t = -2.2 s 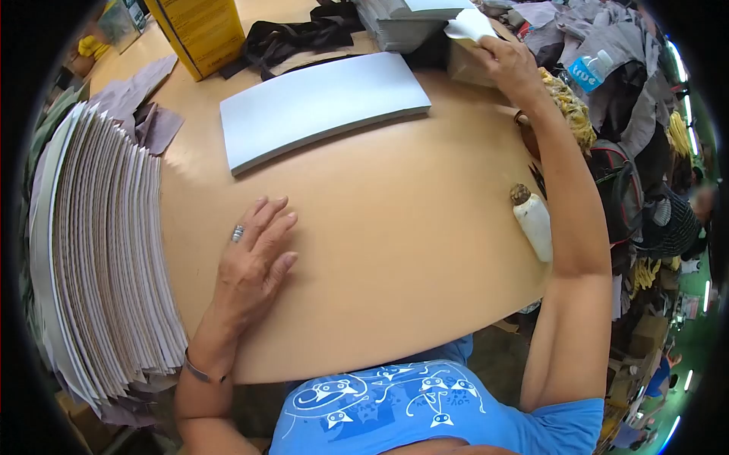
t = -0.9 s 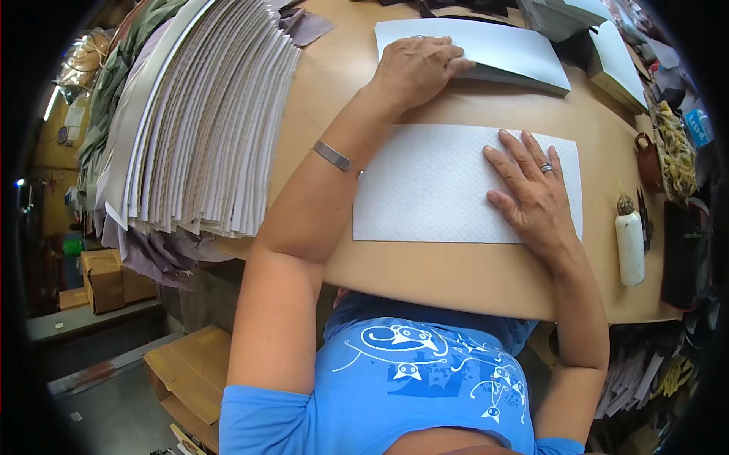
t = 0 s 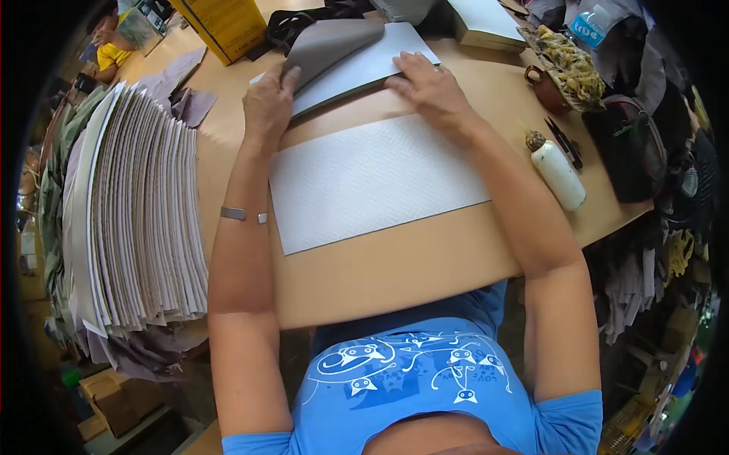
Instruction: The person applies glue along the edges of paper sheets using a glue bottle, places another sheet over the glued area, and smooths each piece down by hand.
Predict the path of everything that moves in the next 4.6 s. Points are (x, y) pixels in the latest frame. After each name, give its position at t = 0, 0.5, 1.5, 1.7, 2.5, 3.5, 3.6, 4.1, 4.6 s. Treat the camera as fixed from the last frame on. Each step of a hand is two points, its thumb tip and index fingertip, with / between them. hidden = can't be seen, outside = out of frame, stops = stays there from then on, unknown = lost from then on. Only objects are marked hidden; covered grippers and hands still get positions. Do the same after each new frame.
grey sheet with pale backing: (330, 48) (383, 148) (386, 174) (388, 199) (407, 216) (413, 212) stops
white glue bottle: (556, 172) (556, 172) (556, 172) (556, 172) (564, 162) (543, 148) (543, 148) (540, 148) (539, 153)
left hand: (294, 67)/(289, 59) (336, 198)/(375, 180) (356, 188)/(353, 132) (346, 204)/(357, 148) (363, 203)/(376, 170) (371, 210)/(376, 169) stops
right hand: (386, 85)/(394, 56) (434, 183)/(434, 141) (467, 163)/(466, 136) (488, 180)/(481, 157) (559, 180)/(577, 153) (557, 160)/(561, 127) (555, 159)/(560, 127) (552, 157)/(557, 126) (551, 163)/(556, 130)

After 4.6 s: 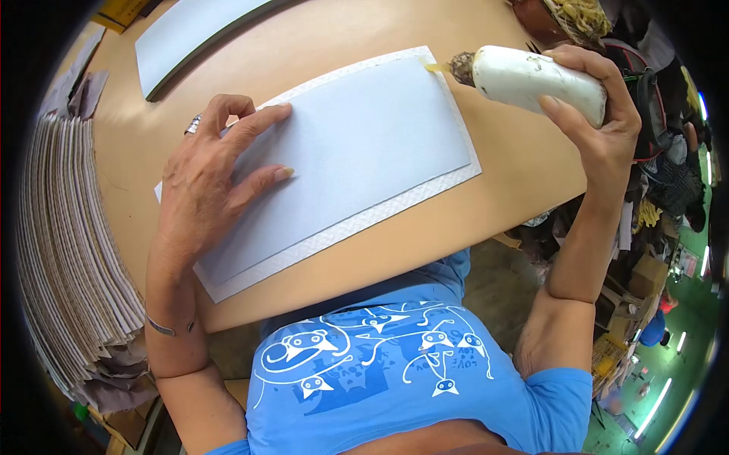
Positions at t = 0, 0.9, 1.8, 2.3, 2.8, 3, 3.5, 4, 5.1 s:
grey sheet with pale backing: (338, 165) (339, 166) (342, 166) (338, 163) (334, 168) (331, 164) (304, 181) (278, 198) (249, 213)
white glue bottle: (533, 83) (549, 119) (555, 176) (554, 209) (528, 233) (527, 238) (458, 268) (362, 303) (215, 334)
left hand: (278, 171)/(280, 114) (280, 170)/(279, 113) (280, 169)/(281, 109) (279, 166)/(282, 108) (276, 167)/(281, 110) (264, 159)/(252, 120) (246, 180)/(251, 132) (242, 184)/(247, 129) (224, 192)/(225, 144)
right hand: (550, 100)/(562, 57) (565, 132)/(577, 89) (568, 189)/(588, 149) (565, 224)/(590, 189) (543, 243)/(574, 212) (542, 247)/(576, 218) (484, 273)/(529, 241) (413, 303)/(441, 287) (292, 335)/(250, 308)

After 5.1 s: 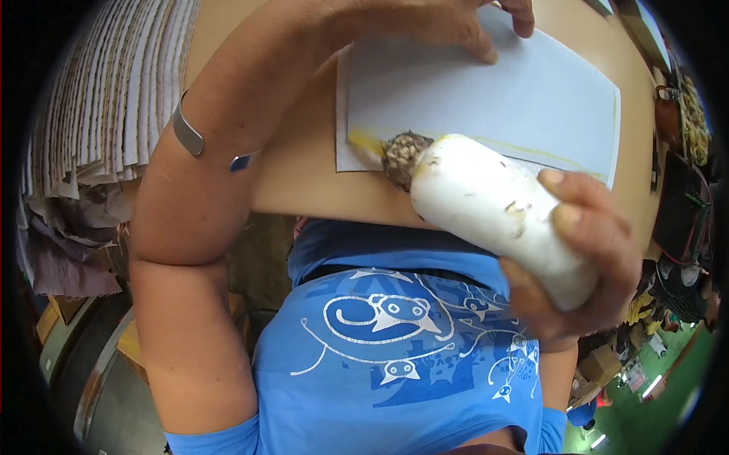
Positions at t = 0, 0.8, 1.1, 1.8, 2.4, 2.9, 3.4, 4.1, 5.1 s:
grey sheet with pale backing: (484, 96) (544, 125) (525, 114) (509, 111) (496, 99) (473, 94) (440, 109) (435, 112) (475, 90)
white glue bottle: (496, 210) (649, 189) (650, 176) (641, 167) (610, 142) (574, 112) (510, 78) (506, 79) (497, 246)
left hand: (492, 55)/(515, 23) (483, 51)/(500, 30) (374, 16)/outside (340, 54)/(380, 17) (344, 57)/(373, 18) (345, 63)/outside (341, 62)/outside (286, 27)/outside (288, 31)/outside
right hand: (502, 259)/(573, 201) (661, 209)/(667, 200) (661, 192)/(668, 188) (644, 185)/(668, 181) (610, 165)/(654, 151) (578, 149)/(630, 112) (521, 117)/(574, 40) (524, 113)/(572, 28) (503, 301)/(561, 251)

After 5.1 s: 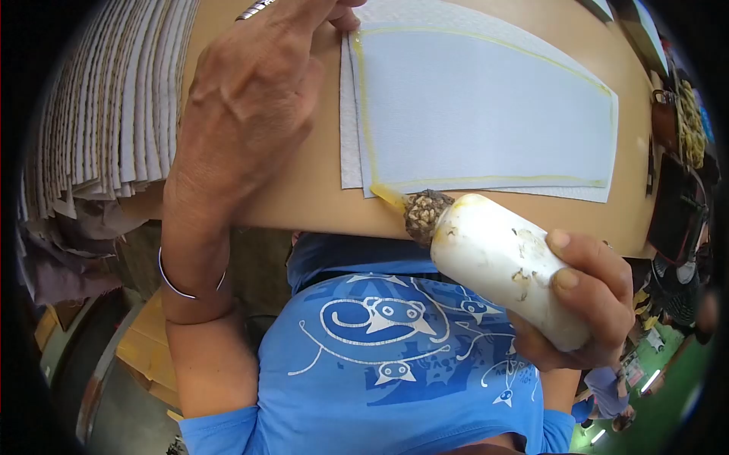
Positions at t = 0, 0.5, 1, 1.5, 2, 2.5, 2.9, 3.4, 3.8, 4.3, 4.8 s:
grey sheet with pale backing: (487, 109) (506, 109) (503, 103) (522, 111) (543, 114) (529, 101) (580, 116) (663, 107) (595, 81) (518, 108) (517, 109)
white glue bottle: (507, 264) (613, 169) (628, 152) (649, 162) (647, 158) (660, 166) stops
left hand: (297, 41)/outside (290, 52)/outside (288, 48)/outside (339, 76)/outside (369, 118)/(364, 80) (346, 98)/(342, 86) (367, 89)/(336, 85) outside unknown
right hand: (510, 313)/(568, 272) (628, 210)/(659, 175) (629, 171)/(660, 162) (649, 186)/(658, 179) (638, 185)/(661, 176) (628, 201)/(653, 180) (623, 161)/(637, 140) unknown

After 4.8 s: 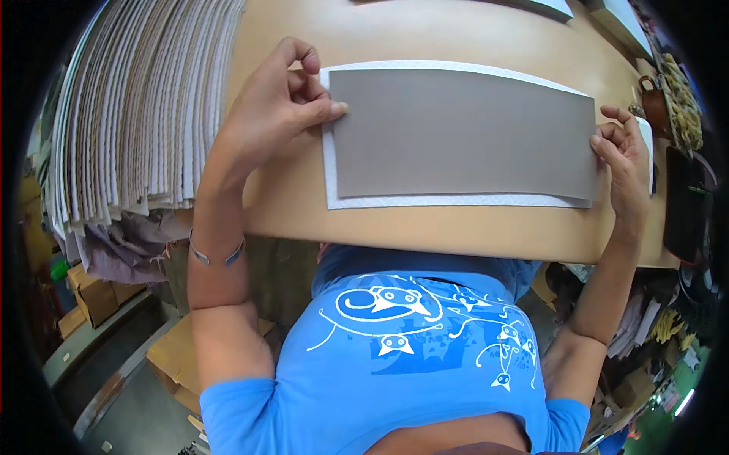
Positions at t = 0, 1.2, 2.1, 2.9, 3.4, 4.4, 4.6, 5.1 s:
left hand: (339, 107)/(317, 76) (333, 104)/(313, 78) (344, 103)/(320, 78) (405, 143)/(407, 78) unknown
right hand: (596, 135)/(599, 108) (586, 134)/(601, 105) (588, 133)/(598, 107) (587, 134)/(597, 108) (587, 137)/(600, 112) (541, 147)/(558, 91) (536, 149)/(557, 93) (535, 148)/(557, 92)

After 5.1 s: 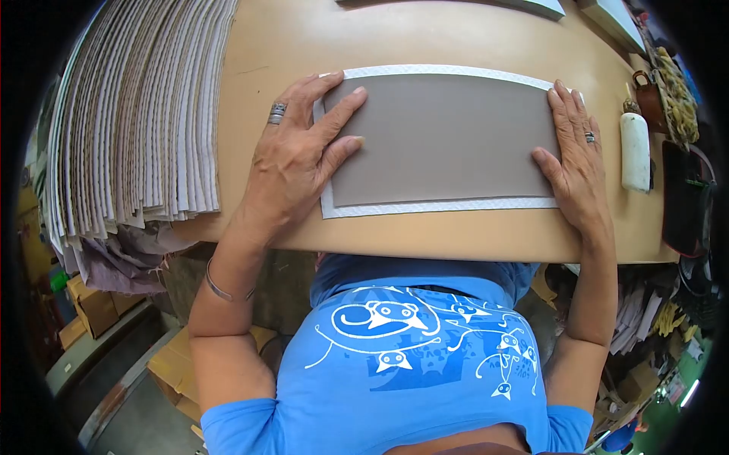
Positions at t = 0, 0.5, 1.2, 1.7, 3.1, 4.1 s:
white textured sheet: (447, 139) (447, 139) (447, 139) (447, 139) (458, 133) (84, 89)
grey sheet with pale backing: (447, 139) (447, 139) (447, 139) (447, 139) (461, 134) (75, 88)
left hand: (350, 139)/(362, 93) (412, 169)/(413, 93) (405, 164)/(395, 83) unknown
right hand: (531, 149)/(551, 91) (533, 150)/(554, 93) (506, 111)/(531, 59) (527, 136)/(547, 79) (540, 138)/(567, 87) (568, 143)/(584, 93)

